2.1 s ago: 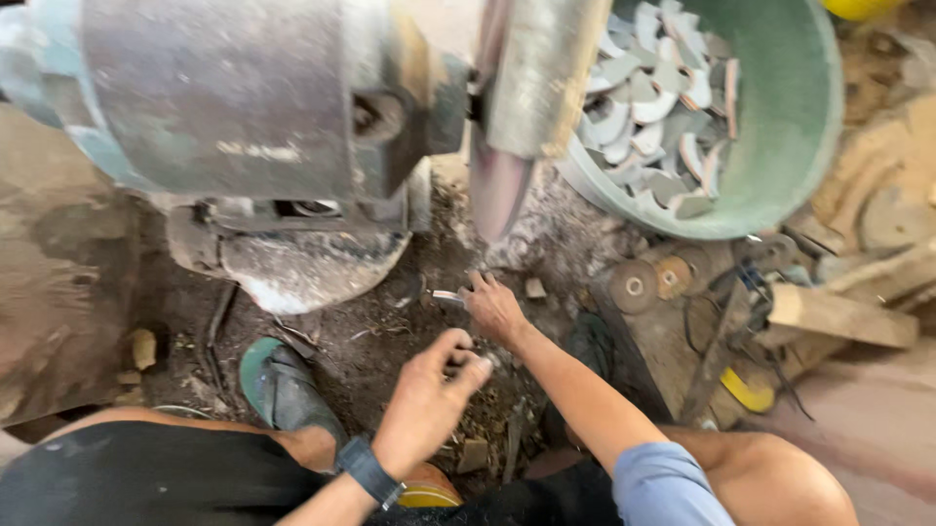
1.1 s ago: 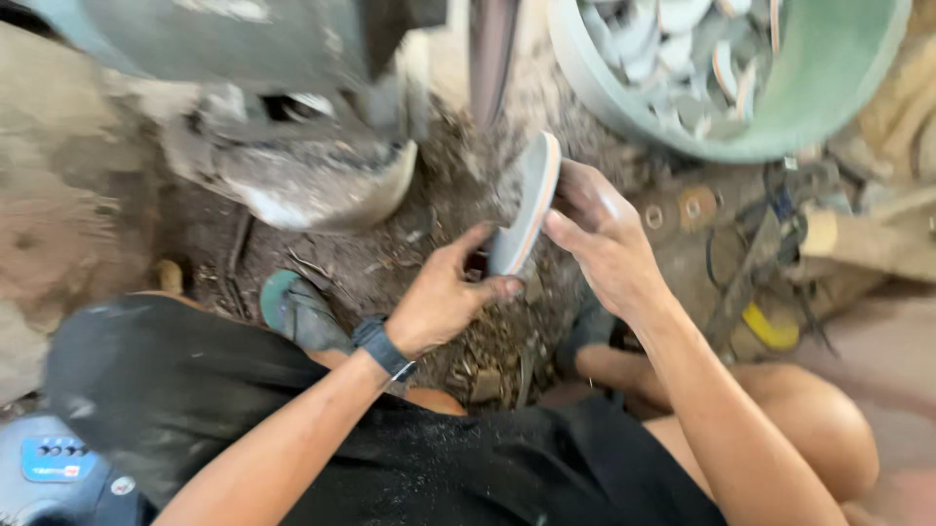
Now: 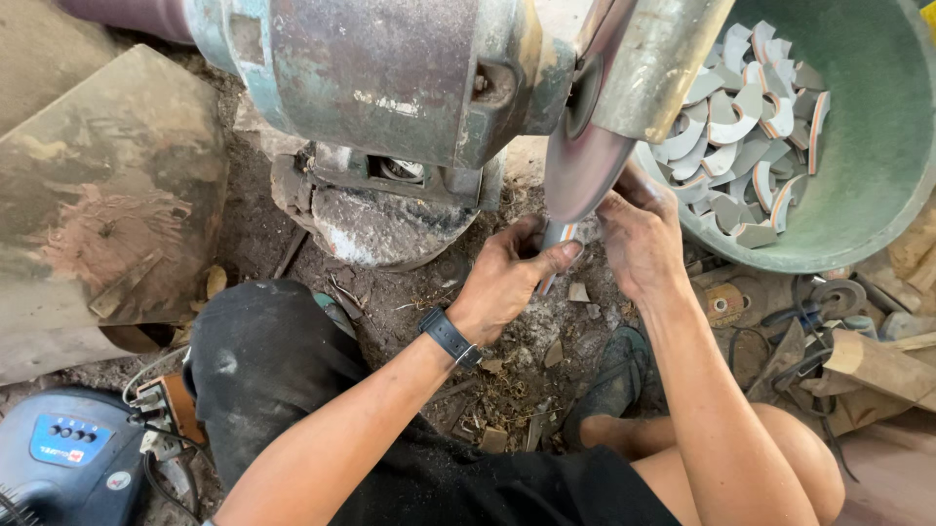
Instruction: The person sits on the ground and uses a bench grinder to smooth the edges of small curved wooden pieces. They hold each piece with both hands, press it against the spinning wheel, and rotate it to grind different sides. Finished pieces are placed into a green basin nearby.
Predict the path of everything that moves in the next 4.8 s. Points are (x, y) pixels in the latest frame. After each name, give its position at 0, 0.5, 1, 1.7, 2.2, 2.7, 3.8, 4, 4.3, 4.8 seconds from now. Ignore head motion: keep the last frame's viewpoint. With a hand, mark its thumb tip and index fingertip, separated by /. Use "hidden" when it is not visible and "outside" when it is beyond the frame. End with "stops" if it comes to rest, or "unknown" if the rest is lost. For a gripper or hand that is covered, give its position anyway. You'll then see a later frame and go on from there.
curved grey wooden piece with orange stripe: (562, 231) (566, 236) (564, 270) (571, 281) (566, 248) (560, 283) (584, 236) (579, 242) (576, 245) (561, 259)
left hand: (573, 249)/(564, 237) (574, 256)/(565, 243) (551, 351)/(532, 309) (562, 359)/(526, 294) (564, 293)/(544, 261) (547, 369)/(522, 307) (583, 292)/(560, 255) (582, 283)/(569, 253) (579, 268)/(571, 246) (565, 293)/(563, 281)
right hand: (595, 194)/(595, 144) (591, 202)/(594, 151) (574, 285)/(582, 225) (581, 298)/(583, 236) (584, 231)/(585, 187) (568, 310)/(578, 245) (594, 230)/(615, 170) (594, 218)/(616, 158) (591, 204)/(605, 150) (573, 233)/(580, 185)

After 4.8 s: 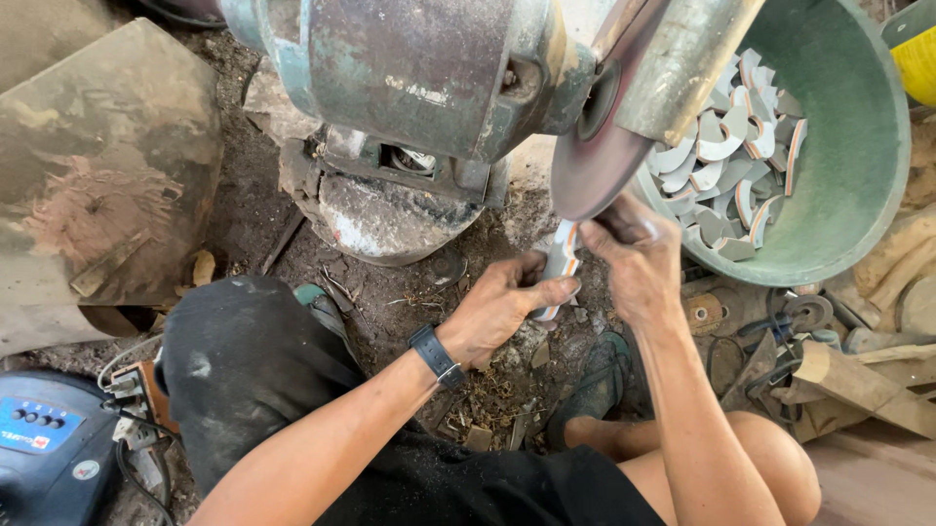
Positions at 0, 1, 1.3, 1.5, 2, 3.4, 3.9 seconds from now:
curved grey wooden piece with orange stripe: (562, 254) (559, 254) (537, 281) (543, 269) (548, 269) (548, 270) (739, 161)
left hand: (571, 284)/(566, 274) (567, 284)/(565, 271) (542, 327)/(542, 321) (553, 305)/(550, 304) (556, 306)/(554, 307) (564, 302)/(559, 298) (539, 330)/(525, 312)
right hand: (580, 227)/(589, 180) (578, 217)/(592, 167) (553, 267)/(558, 223) (567, 242)/(571, 202) (567, 233)/(569, 199) (576, 235)/(582, 199) (738, 193)/(778, 168)

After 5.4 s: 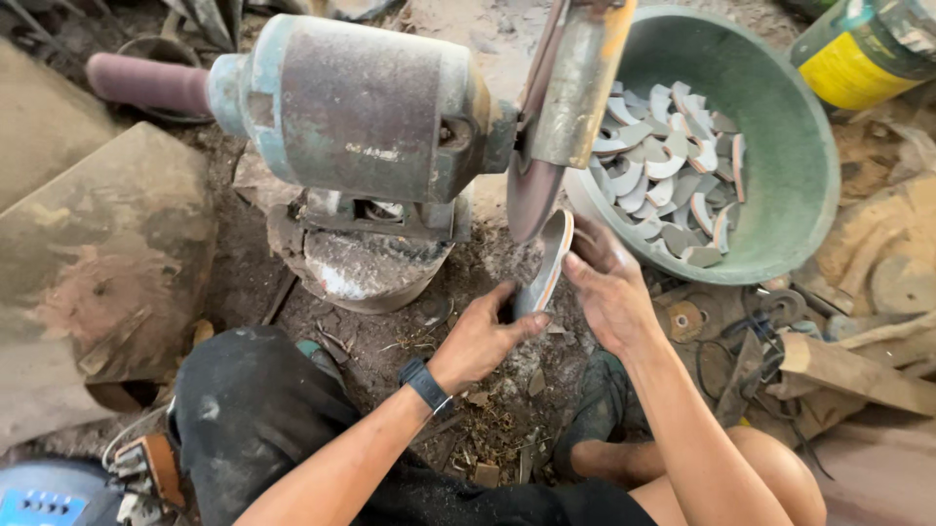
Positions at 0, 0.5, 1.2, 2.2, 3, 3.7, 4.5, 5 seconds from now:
curved grey wooden piece with orange stripe: (547, 263) (529, 255) (532, 252) (533, 273) (533, 255) (533, 290) (534, 284) (533, 277)
left hand: (545, 320)/(516, 283) (540, 270)/(531, 262) (541, 270)/(534, 264) (537, 318)/(510, 285) (546, 267)/(535, 257) (529, 364)/(503, 311) (527, 352)/(504, 304) (523, 340)/(501, 297)
right hand: (566, 256)/(565, 215) (551, 223)/(546, 184) (547, 218)/(544, 182) (546, 260)/(548, 216) (561, 219)/(558, 187) (543, 303)/(548, 253) (539, 294)/(551, 238) (539, 286)/(551, 234)

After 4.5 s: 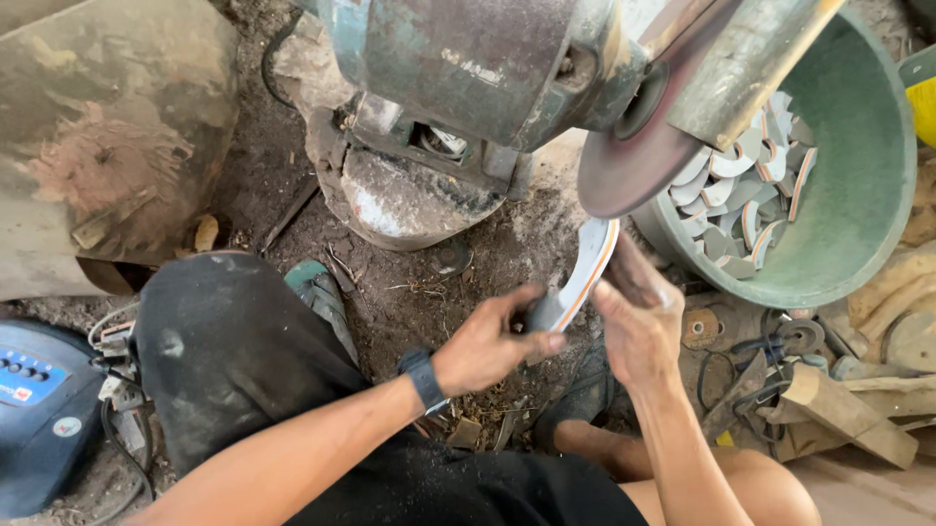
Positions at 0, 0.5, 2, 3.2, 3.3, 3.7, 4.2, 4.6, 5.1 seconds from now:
curved grey wooden piece with orange stripe: (585, 272) (583, 263) (601, 241) (591, 255) (592, 252) (566, 262) (583, 256) (575, 267) (592, 272)
left hand: (563, 343)/(541, 285) (559, 329)/(537, 276) (608, 271)/(596, 253) (595, 300)/(582, 286) (600, 287)/(587, 269) (570, 314)/(565, 310) (590, 287)/(586, 288) (577, 320)/(567, 319) (565, 344)/(539, 297)
right hand: (597, 286)/(614, 225) (594, 276)/(614, 220) (627, 207)/(646, 155) (618, 234)/(630, 191) (627, 217)/(643, 168) (583, 249)/(603, 196) (606, 209)/(614, 167) (595, 243)/(605, 199) (633, 290)/(643, 240)

